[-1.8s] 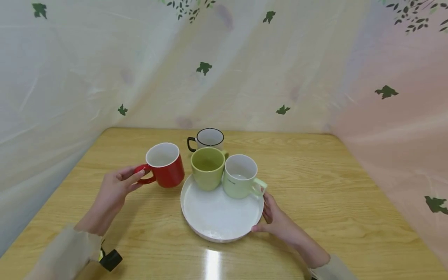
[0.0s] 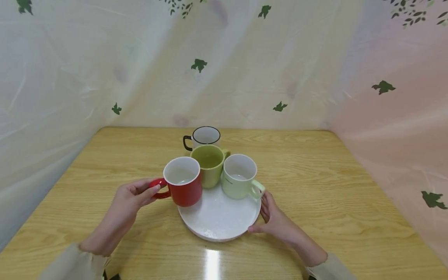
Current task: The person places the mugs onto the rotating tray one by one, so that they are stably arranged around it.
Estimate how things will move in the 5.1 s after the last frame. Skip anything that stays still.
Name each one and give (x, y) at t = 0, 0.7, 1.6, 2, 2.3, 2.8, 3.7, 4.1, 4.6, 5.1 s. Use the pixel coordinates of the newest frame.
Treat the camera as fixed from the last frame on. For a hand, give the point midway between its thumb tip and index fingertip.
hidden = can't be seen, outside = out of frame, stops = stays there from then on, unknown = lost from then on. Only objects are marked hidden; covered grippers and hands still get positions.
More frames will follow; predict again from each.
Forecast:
red mug: (183, 181) (187, 177) (191, 169) (197, 165) (201, 163) (205, 161) (206, 169) stops
olive green mug: (209, 166) (213, 164) (221, 163) (228, 163) (232, 164) (237, 165) stops
pale mint mug: (239, 176) (242, 180) (245, 186) (245, 192) (245, 195) (244, 199) stops
left hand: (164, 182) (167, 178) (172, 170) (178, 165) (183, 163) (188, 161) (189, 170) (189, 171) (191, 173) (192, 176)

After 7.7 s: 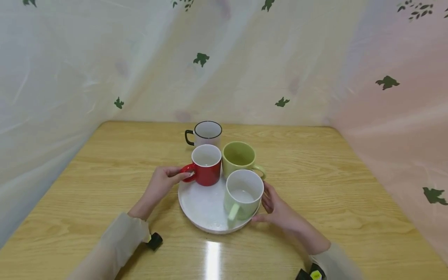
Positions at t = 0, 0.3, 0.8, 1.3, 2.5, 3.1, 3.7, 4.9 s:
white mug with black rim: (208, 134) (208, 134) (208, 134) (208, 134) (208, 134) (208, 134) (207, 134) (197, 138)
left hand: (191, 172) (191, 172) (191, 172) (190, 171) (189, 134) (189, 128) (193, 131) (182, 131)
right hand: (257, 199) (259, 191) (257, 187) (255, 186) (255, 195) stops

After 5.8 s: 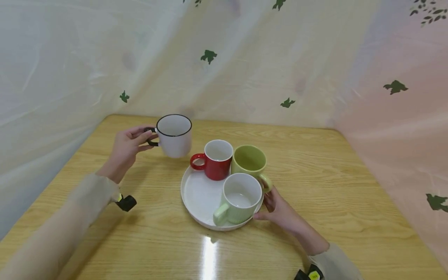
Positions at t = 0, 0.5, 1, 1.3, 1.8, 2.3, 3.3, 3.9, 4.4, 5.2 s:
red mug: (218, 160) (218, 160) (218, 160) (218, 160) (218, 160) (218, 160) (218, 160) (232, 158) (237, 159) (237, 159)
white mug with black rim: (175, 136) (168, 143) (173, 157) (182, 165) (193, 173) (199, 176) (198, 170) (203, 165) stops
olive green mug: (249, 164) (249, 164) (249, 164) (249, 164) (249, 164) (249, 164) (252, 169) (254, 178) (254, 185) (254, 186)
pale mint mug: (242, 198) (242, 198) (242, 198) (242, 198) (242, 198) (242, 198) (237, 200) (227, 201) (220, 201) (220, 201)
left hand: (155, 129) (147, 139) (151, 151) (160, 159) (171, 166) (177, 168) (178, 164) (184, 159) (188, 158) (188, 164)

